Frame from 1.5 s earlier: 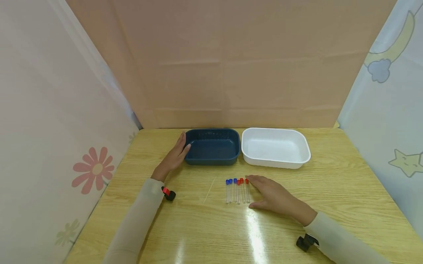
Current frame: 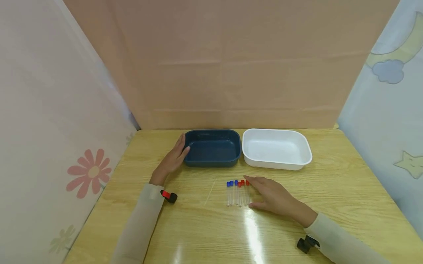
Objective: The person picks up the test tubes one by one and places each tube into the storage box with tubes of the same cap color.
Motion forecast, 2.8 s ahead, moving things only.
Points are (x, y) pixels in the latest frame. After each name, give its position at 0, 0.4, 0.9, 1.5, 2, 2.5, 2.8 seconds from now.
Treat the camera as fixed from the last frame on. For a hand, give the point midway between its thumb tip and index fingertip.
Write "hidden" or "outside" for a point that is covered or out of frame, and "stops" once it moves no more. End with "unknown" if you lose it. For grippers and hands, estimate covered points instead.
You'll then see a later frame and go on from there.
red-capped test tube: (249, 193) (249, 193) (248, 193) (247, 187) (241, 173) (233, 157) (228, 150)
right hand: (251, 193) (250, 193) (250, 193) (251, 187) (245, 173) (235, 158) (229, 150)

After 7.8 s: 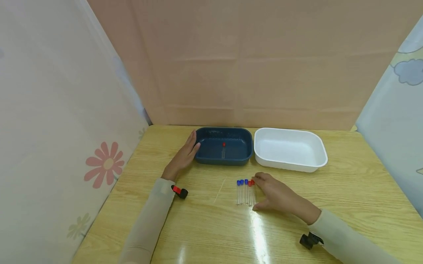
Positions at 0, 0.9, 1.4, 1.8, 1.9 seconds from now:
red-capped test tube: (254, 192) (254, 189) (246, 173) (236, 156) (234, 154)
right hand: (258, 195) (256, 191) (248, 174) (238, 157) (236, 154)

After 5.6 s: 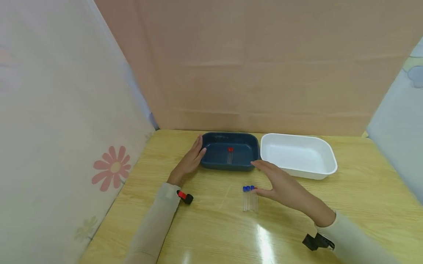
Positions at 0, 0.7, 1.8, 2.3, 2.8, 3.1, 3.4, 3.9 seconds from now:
red-capped test tube: (256, 201) (256, 201) (256, 201) (257, 201) (259, 197) (257, 188) (253, 175) (245, 161)
right hand: (256, 178) (263, 196) (261, 202) (261, 203) (262, 197) (261, 187) (256, 174) (249, 162)

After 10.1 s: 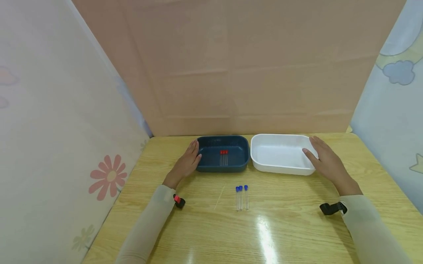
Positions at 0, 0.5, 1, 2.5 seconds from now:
left hand: (202, 149) (202, 149) (202, 148) (217, 172)

